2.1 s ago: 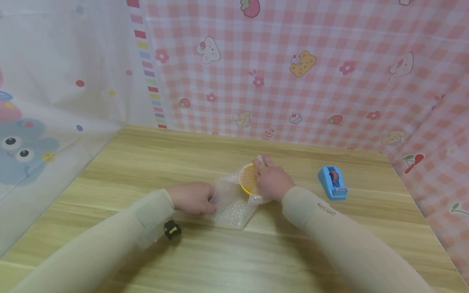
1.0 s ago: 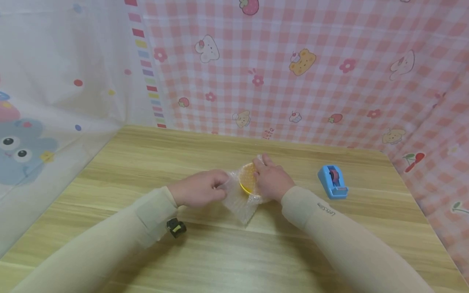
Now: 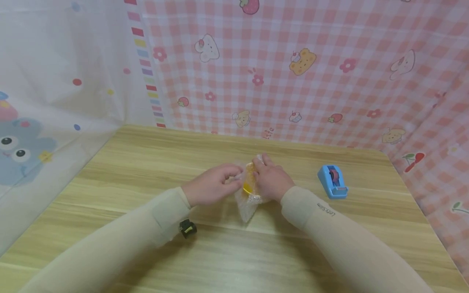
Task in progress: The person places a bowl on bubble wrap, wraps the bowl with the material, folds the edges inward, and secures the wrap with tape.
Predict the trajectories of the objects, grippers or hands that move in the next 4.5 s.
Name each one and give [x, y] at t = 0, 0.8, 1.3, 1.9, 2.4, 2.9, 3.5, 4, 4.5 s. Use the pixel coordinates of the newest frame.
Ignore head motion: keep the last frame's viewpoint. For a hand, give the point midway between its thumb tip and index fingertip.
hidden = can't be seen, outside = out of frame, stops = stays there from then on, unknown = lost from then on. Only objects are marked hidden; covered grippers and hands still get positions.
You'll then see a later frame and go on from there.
clear bubble wrap sheet: [250, 189] [252, 186] [253, 186] [255, 186] [258, 185] stops
left hand: [243, 181] [248, 188] [253, 186] [254, 182] [254, 176] [256, 173] [256, 172] [260, 175] [261, 176]
right hand: [251, 165] [248, 177] [248, 179] [253, 165] [261, 166] stops

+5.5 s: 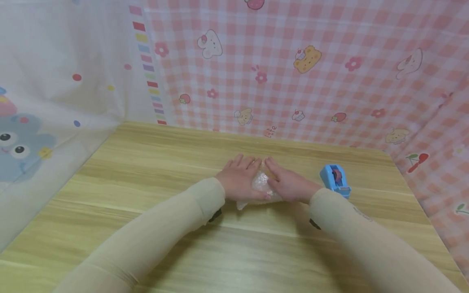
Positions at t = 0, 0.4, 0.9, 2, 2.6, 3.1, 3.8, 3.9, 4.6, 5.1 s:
right hand: [263, 167] [267, 168] [279, 166] [340, 179] [336, 182] [339, 183] [339, 185] [338, 185] stops

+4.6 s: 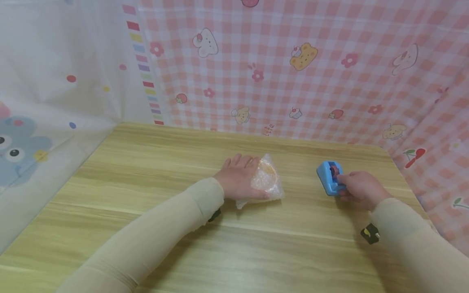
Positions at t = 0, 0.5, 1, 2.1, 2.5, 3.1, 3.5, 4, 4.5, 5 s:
right hand: [334, 179] [335, 178] [337, 180] [337, 186] [337, 189] [337, 185] [337, 192] [338, 200] unknown

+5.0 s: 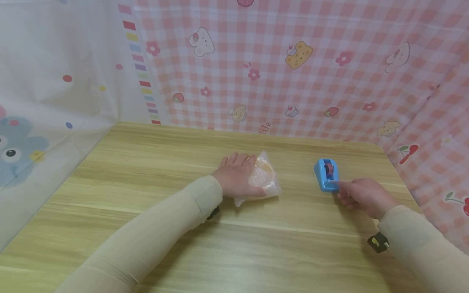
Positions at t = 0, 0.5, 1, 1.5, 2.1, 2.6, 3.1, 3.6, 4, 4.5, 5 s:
piece of clear tape: [336, 183] [336, 184] [335, 186] [335, 184] [334, 187] [334, 186] [336, 187] [327, 189] [320, 191] [309, 181] [304, 180]

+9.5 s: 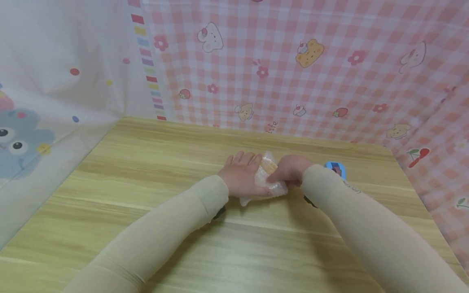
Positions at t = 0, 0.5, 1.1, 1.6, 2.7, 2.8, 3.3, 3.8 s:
right hand: [270, 181] [270, 181] [269, 179] [269, 178] [273, 178] [273, 178] [273, 178] [279, 173]

